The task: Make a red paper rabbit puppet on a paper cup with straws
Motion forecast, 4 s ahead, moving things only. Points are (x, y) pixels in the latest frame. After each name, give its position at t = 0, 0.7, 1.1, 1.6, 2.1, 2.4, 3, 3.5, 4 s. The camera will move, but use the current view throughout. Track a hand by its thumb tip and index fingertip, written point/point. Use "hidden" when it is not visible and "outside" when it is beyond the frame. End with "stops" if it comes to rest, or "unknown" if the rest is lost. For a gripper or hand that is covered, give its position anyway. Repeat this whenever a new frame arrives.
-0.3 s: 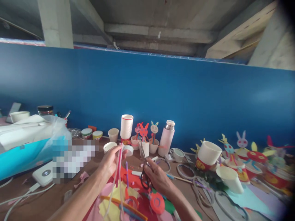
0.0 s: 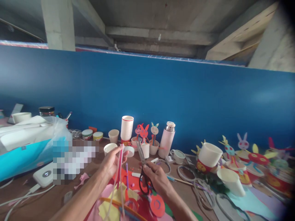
black-handled scissors: (144, 172) (137, 170) (135, 174) (133, 174) (131, 173) (132, 172) (134, 173) stops
bunch of pink straws: (118, 174) (119, 174) (120, 174) (121, 173) (124, 173) (126, 174) (128, 176) stops
right hand: (143, 165)/(140, 173) (140, 178)/(135, 168) (142, 180)/(135, 182) (139, 181)/(133, 182) (132, 182)/(129, 179) (132, 180)/(128, 177) (132, 177)/(129, 174) stops

